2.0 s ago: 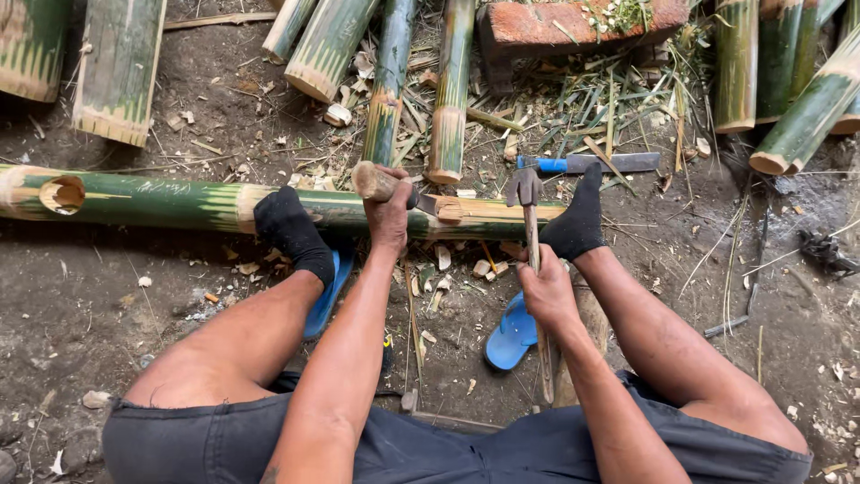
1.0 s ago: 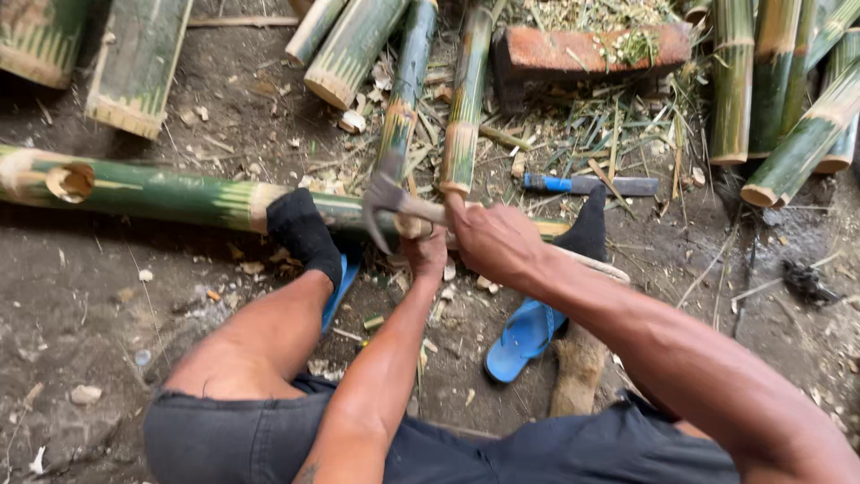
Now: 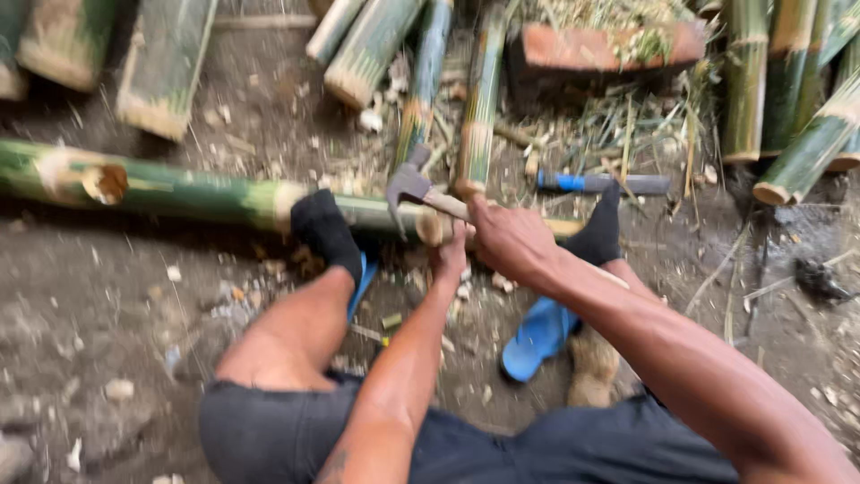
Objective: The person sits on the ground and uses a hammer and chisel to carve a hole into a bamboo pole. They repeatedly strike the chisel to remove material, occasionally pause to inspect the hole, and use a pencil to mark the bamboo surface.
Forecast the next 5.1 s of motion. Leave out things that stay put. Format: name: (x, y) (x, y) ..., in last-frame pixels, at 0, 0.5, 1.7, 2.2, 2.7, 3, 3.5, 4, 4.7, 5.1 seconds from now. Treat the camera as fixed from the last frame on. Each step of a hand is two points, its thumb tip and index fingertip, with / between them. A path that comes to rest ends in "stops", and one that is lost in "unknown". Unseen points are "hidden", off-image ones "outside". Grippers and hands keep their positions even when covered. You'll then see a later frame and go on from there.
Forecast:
claw hammer with wooden handle: (466, 212) (488, 223) (576, 297) (571, 298) (559, 297) (556, 300) (557, 302) (556, 299) (590, 238) (599, 121)
chisel with wooden handle: (442, 231) (440, 238) (472, 220) (438, 192) (445, 229) (457, 245) (455, 243) (499, 179) (478, 171) (481, 170)
left hand: (454, 234)/(445, 220) (458, 237)/(445, 223) (491, 226)/(508, 215) (448, 193)/(476, 176) (461, 235)/(469, 232) (479, 247)/(482, 248) (476, 236)/(489, 227) (522, 187)/(503, 166) (501, 153)/(476, 141) (502, 160)/(482, 142)
right hand: (482, 233)/(484, 215) (502, 238)/(503, 224) (567, 307)/(566, 303) (561, 308)/(561, 305) (551, 311)/(550, 306) (548, 312)/(546, 308) (547, 314)/(546, 309) (546, 312)/(546, 309) (582, 250)/(583, 231) (602, 165)/(608, 150)

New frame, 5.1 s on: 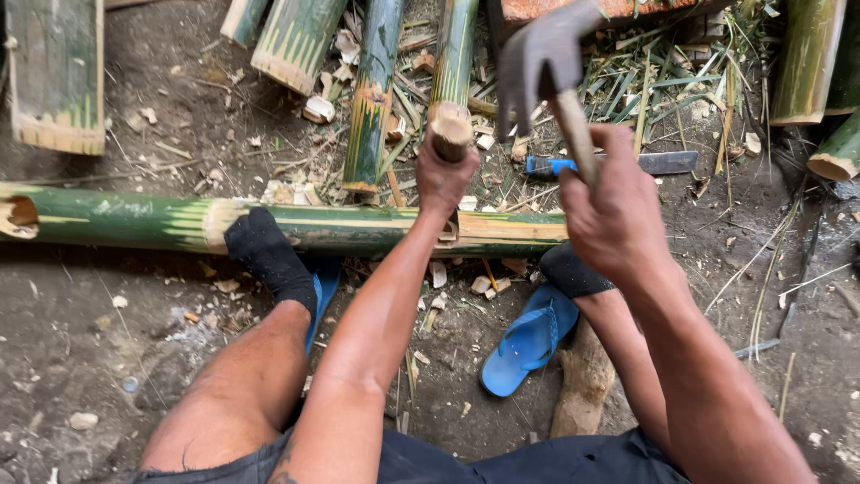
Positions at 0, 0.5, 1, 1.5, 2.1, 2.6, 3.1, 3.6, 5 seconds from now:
claw hammer with wooden handle: (571, 121) (599, 71) (638, 9) (517, 111) (544, 218) (580, 212) (523, 212) (513, 222) (573, 227)
chisel with wooden handle: (449, 161) (452, 181) (452, 183) (451, 190) (424, 162) (446, 179) (461, 204) (458, 221) (463, 216)
left hand: (472, 149)/(451, 125) (475, 169)/(450, 134) (478, 174)/(458, 150) (478, 183)/(456, 165) (446, 148)/(404, 135) (463, 164)/(443, 141) (491, 199)/(471, 171) (491, 208)/(473, 180) (488, 200)/(477, 184)
right hand: (573, 181)/(583, 160) (575, 97)/(576, 81) (579, 64)/(586, 46) (521, 183)/(535, 162) (546, 249)/(549, 239) (577, 238)/(578, 229) (540, 222)/(545, 206) (530, 228)/(533, 210) (572, 269)/(578, 252)

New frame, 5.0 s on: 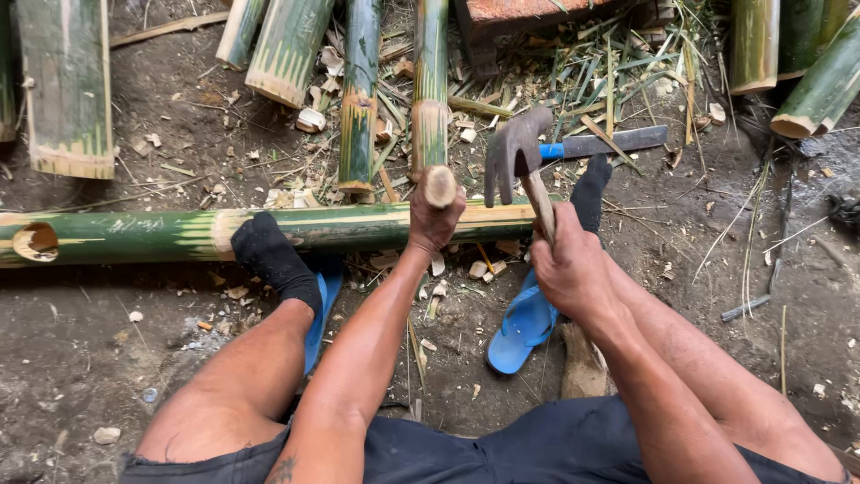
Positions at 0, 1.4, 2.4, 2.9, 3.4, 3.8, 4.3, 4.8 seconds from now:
claw hammer with wooden handle: (537, 199) (524, 243) (517, 247) (458, 129) (460, 110) (422, 93) (455, 91) (477, 190)
chisel with wooden handle: (437, 204) (401, 202) (365, 191) (391, 204) (395, 205) (399, 199) (409, 197) (457, 222)
left hand: (459, 186)/(447, 172) (421, 168)/(409, 177) (379, 178)/(369, 166) (407, 188)/(402, 176) (410, 196)/(408, 187) (420, 196)/(414, 186) (427, 191)/(423, 181) (459, 225)/(460, 195)
right hand: (541, 240)/(546, 223) (528, 253)/(535, 237) (510, 264)/(515, 259) (464, 196)/(464, 169) (448, 184)/(453, 169) (459, 191)/(469, 171) (468, 195)/(476, 172) (481, 222)/(488, 200)

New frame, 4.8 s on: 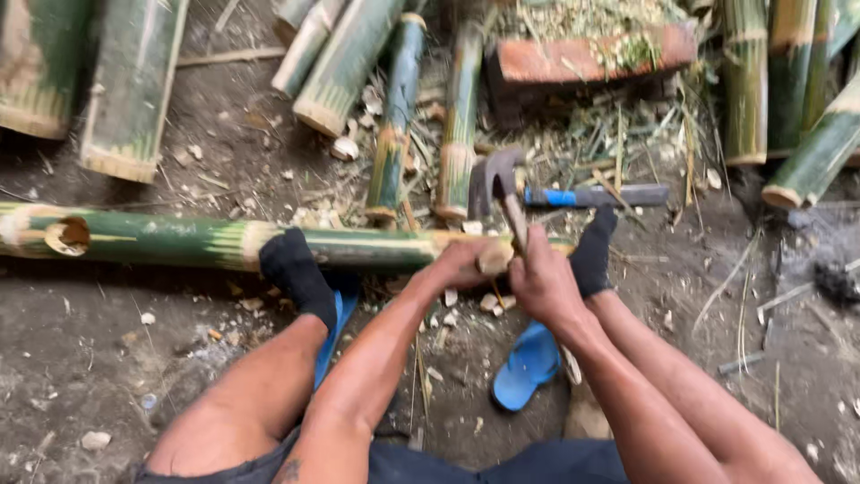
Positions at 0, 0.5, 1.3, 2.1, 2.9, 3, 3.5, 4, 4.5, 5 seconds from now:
claw hammer with wooden handle: (519, 229) (551, 257) (575, 228) (521, 195) (507, 216) (525, 201) (556, 247) (555, 268) (541, 208) (426, 208)
chisel with wooden handle: (481, 258) (425, 208) (424, 213) (436, 231) (456, 221) (457, 230) (478, 246) (416, 210) (422, 223) (421, 241)
left hand: (483, 260)/(486, 233) (447, 193)/(441, 187) (444, 200)/(439, 194) (467, 230)/(464, 221) (481, 237)/(474, 211) (483, 239)/(477, 219) (499, 262)/(496, 230) (437, 204)/(428, 190) (439, 220)/(425, 204) (442, 231)/(438, 220)
right hand: (519, 259)/(527, 239) (549, 282)/(555, 271) (558, 262)/(568, 256) (525, 255)/(534, 235) (517, 261)/(528, 239) (529, 257)/(541, 236) (552, 271)/(559, 254) (552, 293)/(556, 285) (542, 263)/(549, 247) (474, 255)/(479, 237)

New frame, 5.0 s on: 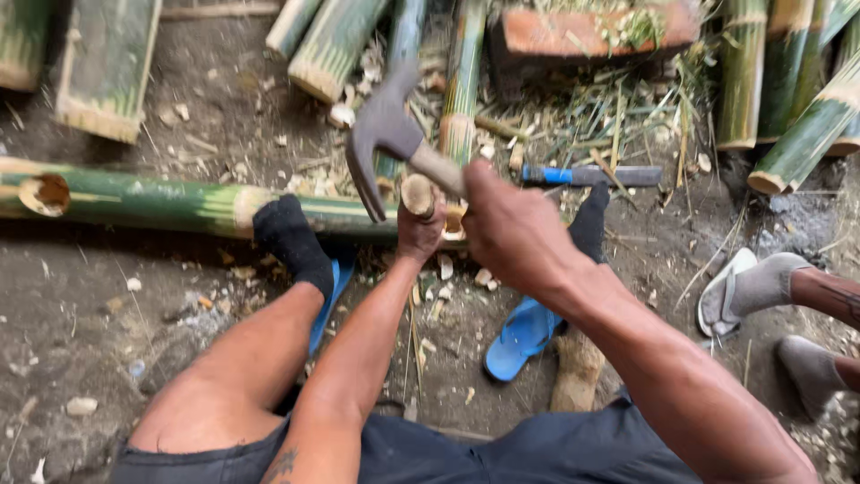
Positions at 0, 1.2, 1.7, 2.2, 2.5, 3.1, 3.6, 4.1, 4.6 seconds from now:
claw hammer with wooden handle: (437, 167) (485, 221) (559, 246) (556, 222) (493, 190) (480, 215) (480, 221) (495, 247) (537, 236)
chisel with wooden handle: (423, 208) (440, 222) (424, 178) (433, 182) (434, 207) (440, 223) (442, 225) (454, 242) (410, 181)
left hand: (445, 199)/(441, 188) (463, 215)/(451, 193) (450, 164)/(442, 156) (454, 175)/(447, 173) (457, 194)/(448, 181) (464, 208)/(456, 185) (464, 215)/(455, 196) (482, 243)/(478, 227) (429, 169)/(422, 162)
right hand: (484, 217)/(491, 198) (502, 237)/(505, 220) (553, 261)/(556, 254) (553, 246)/(556, 235) (514, 207)/(519, 197) (496, 225)/(496, 214) (496, 235)/(501, 212) (507, 261)/(516, 249) (530, 253)/(535, 242)

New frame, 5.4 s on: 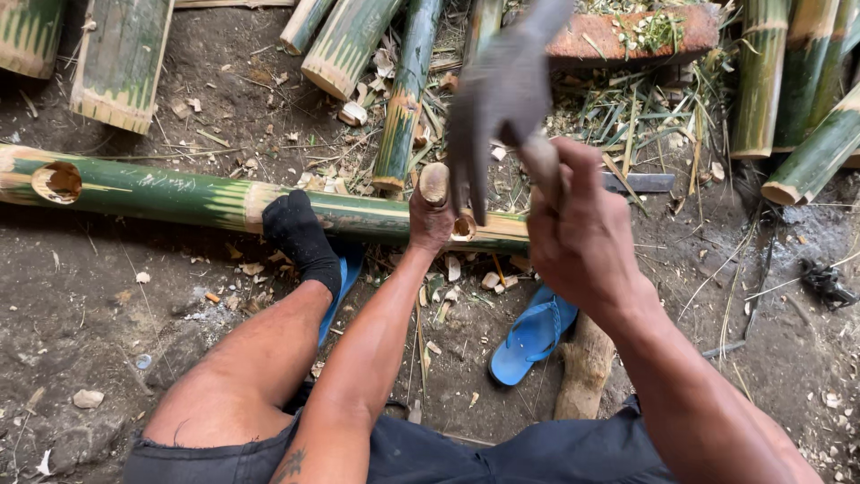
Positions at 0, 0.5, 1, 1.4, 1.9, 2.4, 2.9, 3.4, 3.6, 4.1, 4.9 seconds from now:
claw hammer with wooden handle: (533, 151) (494, 140) (530, 153) (517, 133) (526, 148) (508, 180) (540, 243) (548, 244) (562, 228) (457, 217) (507, 194)
chisel with wooden handle: (434, 199) (427, 217) (434, 207) (439, 210) (437, 214) (439, 222) (483, 228) (420, 194) (423, 199) (423, 223) (433, 225)
left hand: (460, 186)/(452, 176) (457, 194)/(448, 180) (455, 200)/(451, 191) (460, 203)/(452, 190) (460, 205)/(454, 193) (465, 209)/(461, 197) (505, 225)/(505, 205) (444, 191)/(436, 180) (443, 196)/(436, 186) (453, 212)/(443, 200) (455, 220)/(447, 211)
right hand: (537, 203)/(547, 179) (500, 196)/(510, 177) (502, 198)/(505, 178) (510, 202)/(525, 188) (518, 214)/(529, 194) (512, 225)/(524, 208) (539, 260)/(547, 245) (544, 267)/(549, 256) (555, 256)/(560, 241) (477, 236)/(478, 219) (490, 226)/(497, 209)

